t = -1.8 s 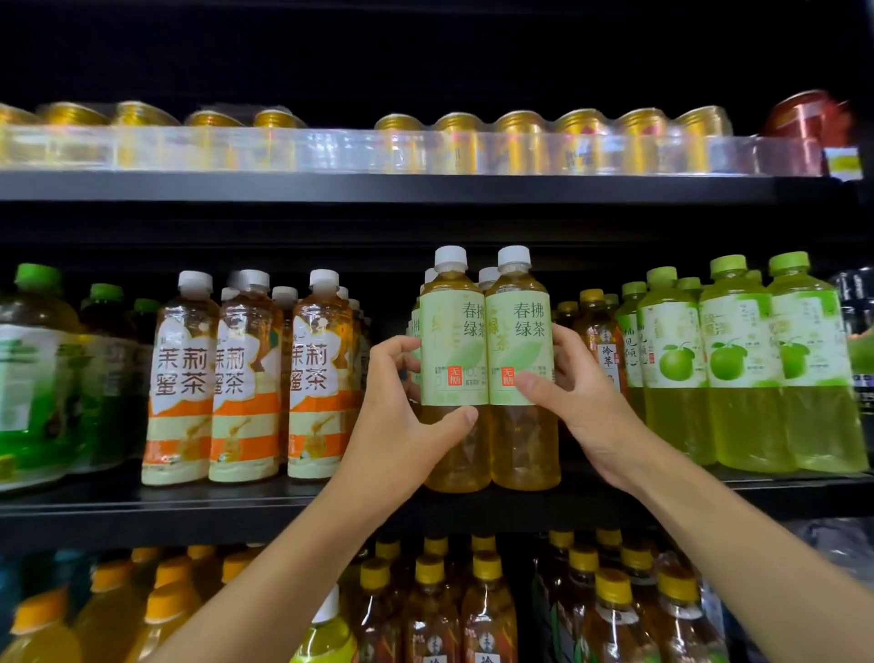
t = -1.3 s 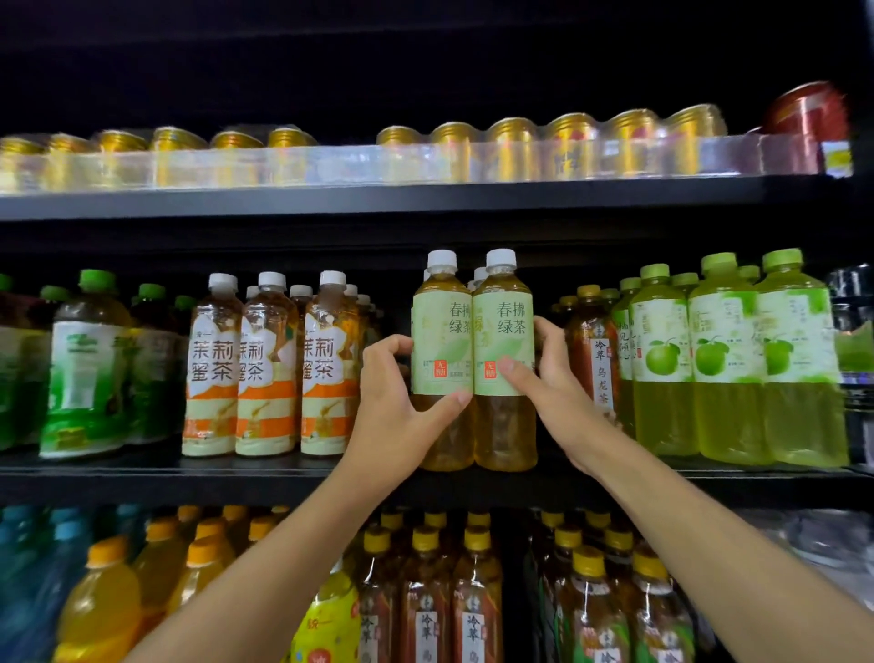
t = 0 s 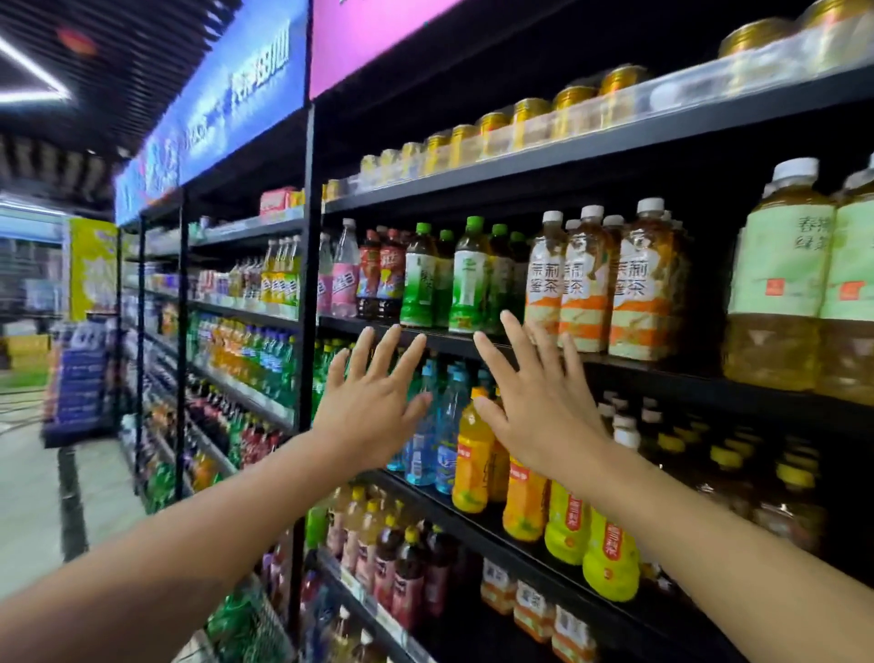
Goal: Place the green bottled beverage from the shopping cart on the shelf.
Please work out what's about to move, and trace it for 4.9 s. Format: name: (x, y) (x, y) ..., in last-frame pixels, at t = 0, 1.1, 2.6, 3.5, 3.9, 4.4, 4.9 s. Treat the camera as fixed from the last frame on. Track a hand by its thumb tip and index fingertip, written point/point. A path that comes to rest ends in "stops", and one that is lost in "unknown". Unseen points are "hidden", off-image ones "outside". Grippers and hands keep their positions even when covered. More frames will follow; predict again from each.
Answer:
left hand: (429, 385)/(419, 327) (405, 320)/(402, 286) (413, 286)/(412, 270) (417, 291)/(410, 265) (417, 291)/(414, 265) (388, 310)/(403, 299) (381, 318)/(392, 330)
right hand: (473, 386)/(480, 321) (436, 316)/(448, 276) (478, 285)/(490, 267) (470, 285)/(488, 267) (472, 285)/(490, 269) (457, 261)/(476, 248) (441, 243)/(441, 225)

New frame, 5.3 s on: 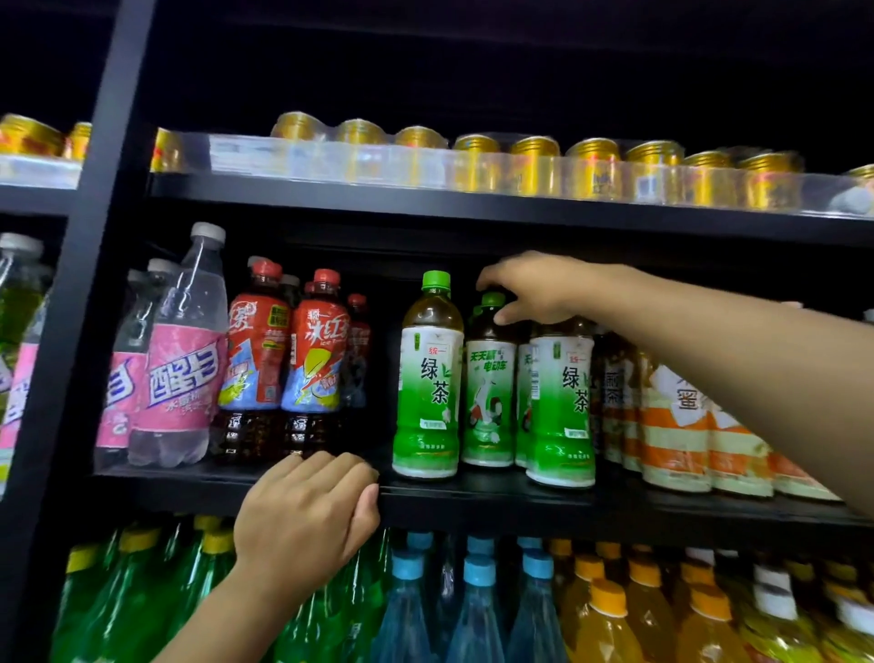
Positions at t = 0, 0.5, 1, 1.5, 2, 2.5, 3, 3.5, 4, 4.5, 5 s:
left hand: (371, 474)/(360, 482) (377, 491)/(362, 480) (378, 489)/(365, 476) (369, 484)/(363, 474) stops
right hand: (493, 318)/(478, 280) (482, 305)/(480, 283) (487, 305)/(484, 289) (479, 304)/(485, 292) (478, 304)/(496, 293) (474, 306)/(496, 288) (484, 302)/(487, 293) (479, 295)/(488, 289) (485, 297)/(492, 290) (482, 303)/(487, 289) (477, 306)/(484, 291)

